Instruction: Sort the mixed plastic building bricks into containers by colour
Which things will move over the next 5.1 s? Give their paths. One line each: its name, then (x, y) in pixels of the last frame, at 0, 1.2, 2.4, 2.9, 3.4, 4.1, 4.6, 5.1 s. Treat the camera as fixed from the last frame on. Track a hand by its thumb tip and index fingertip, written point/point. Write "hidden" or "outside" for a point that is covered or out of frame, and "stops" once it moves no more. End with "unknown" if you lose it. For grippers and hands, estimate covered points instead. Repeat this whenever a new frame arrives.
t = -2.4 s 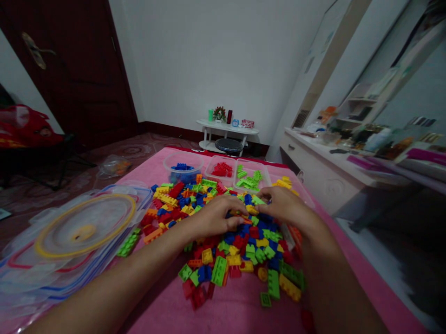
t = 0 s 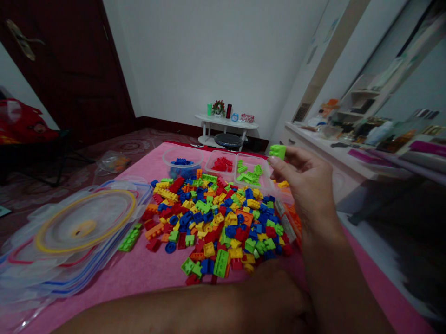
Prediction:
small green brick: (277, 151) (237, 193) (233, 184) (233, 178) hidden hidden hidden hidden
lime green brick: hidden hidden hidden hidden (219, 238) (220, 227) (224, 185) (223, 187)
right hand: (269, 157)/(272, 151) (239, 199)/(232, 190) (232, 176)/(231, 177) (239, 176)/(241, 173) unknown

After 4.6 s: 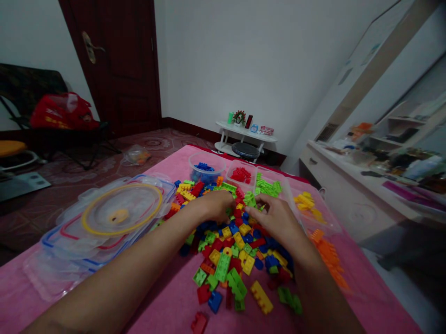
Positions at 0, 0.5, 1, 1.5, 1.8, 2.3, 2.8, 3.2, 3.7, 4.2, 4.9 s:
lime green brick: (251, 199) (250, 201) (259, 196) (265, 198) (268, 194) (288, 171) hidden hidden hidden hidden hidden
left hand: (226, 220)/(235, 210) (226, 217)/(232, 216) (264, 196)/(258, 188) (265, 191)/(261, 187) (257, 190)/(256, 185) (253, 193)/(254, 194) stops
right hand: (249, 208)/(252, 210) (247, 210)/(252, 211) (248, 206)/(247, 197) (251, 201)/(251, 193) (257, 198)/(260, 196) (281, 178)/(288, 173) (275, 234)/(281, 215) (256, 228)/(263, 213) (268, 215)/(278, 206) (273, 220)/(279, 216) (272, 231)/(270, 212)

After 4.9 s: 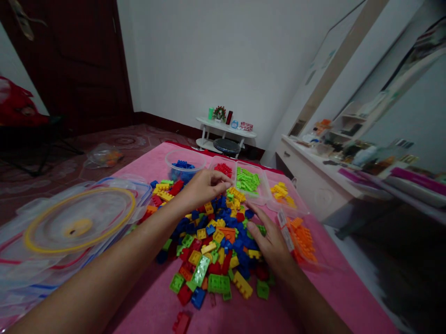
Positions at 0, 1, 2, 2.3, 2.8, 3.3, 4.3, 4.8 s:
small yellow brick: hidden hidden hidden hidden (238, 197) (247, 202) hidden hidden
left hand: (230, 185)/(232, 187) (232, 188)/(233, 190) (220, 178)/(219, 180) (218, 182)/(218, 185) (220, 187)/(221, 189) (221, 189)/(222, 190) (220, 189)/(222, 190) (201, 209)/(210, 202)
right hand: (249, 222)/(249, 204) (279, 235)/(273, 221) (197, 215)/(194, 207) (233, 196)/(229, 190) (238, 201)/(236, 194) (255, 199)/(252, 197) (280, 210)/(271, 202) (228, 216)/(221, 207)

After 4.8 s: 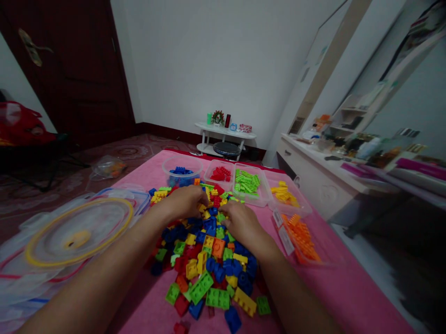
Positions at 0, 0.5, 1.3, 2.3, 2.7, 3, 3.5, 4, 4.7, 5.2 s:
yellow brick: (203, 210) (213, 197) (230, 197) (255, 188) stops
yellow brick: hidden hidden hidden hidden hidden (246, 214) (248, 212) (236, 198) (237, 192) (251, 185)
left hand: (198, 214)/(208, 206) (213, 195)/(215, 197) (225, 197)/(226, 187) (223, 221)/(223, 222) (226, 212)/(228, 207) (228, 216)/(228, 216) (230, 215)/(226, 216) (233, 201)/(229, 194) (226, 196)/(228, 188) (221, 188)/(224, 186)
right hand: (226, 219)/(219, 211) (232, 221)/(227, 212) (226, 207)/(225, 192) (245, 208)/(239, 201) (241, 214)/(239, 208) (244, 219)/(243, 213) (244, 217)/(245, 211) (234, 199)/(232, 188) (237, 195)/(240, 191) (249, 174)/(253, 171)

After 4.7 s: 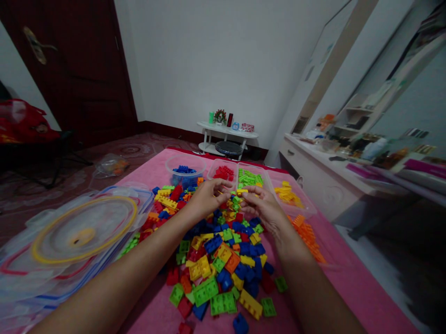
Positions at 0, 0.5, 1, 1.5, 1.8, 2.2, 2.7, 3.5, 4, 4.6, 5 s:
yellow brick: (242, 192) (255, 185) stops
bunch of small green bricks: hidden hidden hidden hidden (226, 232) (244, 230) (238, 205) (240, 198) (239, 201) (202, 178) (206, 182)
left hand: (231, 196)/(233, 188) (226, 188)/(228, 185) (222, 192)/(225, 191) (221, 224)/(228, 221) (219, 221)/(226, 226) (223, 214)/(228, 216) (225, 205)/(230, 204) (240, 196)/(238, 197) (239, 191)/(238, 200) (210, 170)/(212, 170) (216, 174)/(215, 175)
right hand: (242, 195)/(245, 191) (254, 174)/(257, 171) (232, 210)/(228, 206) (237, 224)/(229, 218) (225, 240)/(222, 229) (244, 236)/(235, 228) (240, 213)/(239, 210) (238, 201)/(236, 193) (230, 201)/(224, 190) outside/(162, 310) (215, 244)/(210, 237)

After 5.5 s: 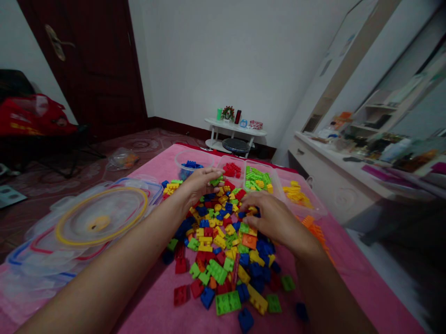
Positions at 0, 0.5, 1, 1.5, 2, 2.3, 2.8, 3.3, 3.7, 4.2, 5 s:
bunch of small green bricks: (216, 181) (217, 182) (225, 192) (226, 193) (226, 194) (225, 194) (225, 194) (225, 194) (227, 195) (233, 198) (180, 157)
left hand: (225, 173)/(224, 172) (225, 176)/(225, 174) (232, 182)/(235, 182) (233, 184)/(236, 185) (234, 184)/(237, 185) (235, 185)/(236, 185) (235, 186)/(237, 186) (235, 185)/(237, 186) (235, 182)/(237, 188) (236, 183)/(244, 191) (180, 152)/(180, 145)
right hand: (247, 220)/(240, 215) (239, 236)/(228, 234) (251, 209)/(245, 205) (251, 224)/(241, 216) (246, 227)/(233, 219) (241, 229)/(232, 229) (236, 234)/(229, 225) (239, 231)/(232, 231) (254, 200)/(249, 199) (251, 190)/(247, 189) (247, 193)/(242, 193)

